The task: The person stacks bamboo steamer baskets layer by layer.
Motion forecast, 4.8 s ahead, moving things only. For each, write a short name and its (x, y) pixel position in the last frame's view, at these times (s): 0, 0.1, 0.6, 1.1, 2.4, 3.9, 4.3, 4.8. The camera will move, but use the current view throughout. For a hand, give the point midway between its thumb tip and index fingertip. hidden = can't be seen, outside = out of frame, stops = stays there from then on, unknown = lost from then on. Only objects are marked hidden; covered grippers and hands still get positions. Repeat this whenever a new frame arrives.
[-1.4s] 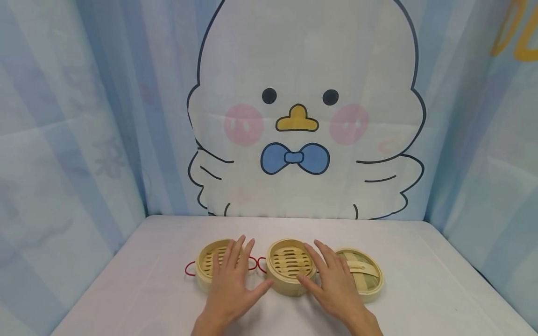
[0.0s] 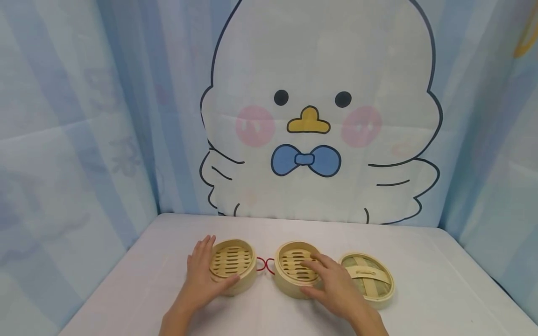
bamboo steamer basket with red handles: (298, 268) (298, 268) (298, 268) (298, 268) (299, 268) (281, 241) (273, 240) (259, 239)
left hand: (230, 253) (228, 255) (223, 262) stops
right hand: (300, 274) (301, 275) (306, 279) (307, 281) (309, 281) (292, 255) (283, 252) (270, 250)

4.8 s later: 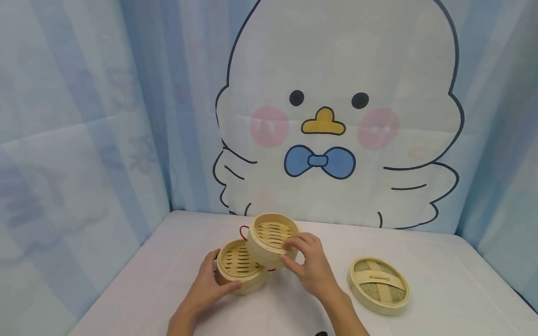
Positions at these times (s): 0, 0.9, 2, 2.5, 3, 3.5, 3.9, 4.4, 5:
bamboo steamer basket with red handles: (272, 240) (252, 242) (241, 250) stops
left hand: (234, 263) (235, 263) (234, 262) (233, 263) (234, 263) (232, 262) (226, 260) (222, 255) (227, 249)
right hand: (283, 251) (261, 254) (245, 262) (244, 263) (244, 263) (244, 259) (245, 255) (264, 258) (299, 261)

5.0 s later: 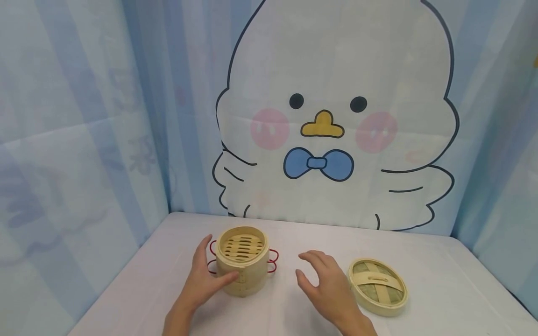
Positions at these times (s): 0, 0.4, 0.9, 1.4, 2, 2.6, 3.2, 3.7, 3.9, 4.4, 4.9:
woven bamboo steamer lid: (377, 286) (377, 286) (377, 286) (377, 286) (377, 286) (377, 286) (377, 285) (378, 285) (377, 285) (377, 281) (368, 268)
right hand: (299, 262) (320, 262) (343, 262) (359, 267) (372, 269) (374, 278) (375, 279) (374, 279) (375, 278) (376, 274) (368, 260)

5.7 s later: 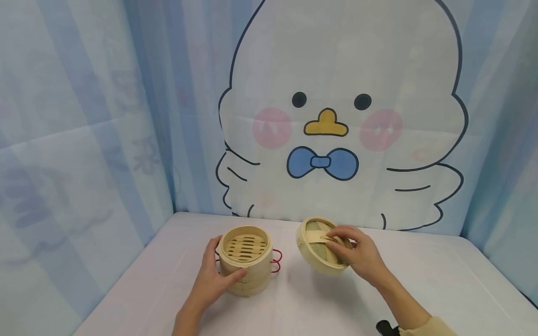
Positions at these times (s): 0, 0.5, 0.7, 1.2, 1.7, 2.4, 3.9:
woven bamboo steamer lid: (324, 245) (302, 237) (296, 234) (275, 233) (259, 236) (245, 238) (242, 240)
right hand: (328, 238) (306, 231) (299, 229) (281, 227) (264, 230) (250, 229) (243, 233)

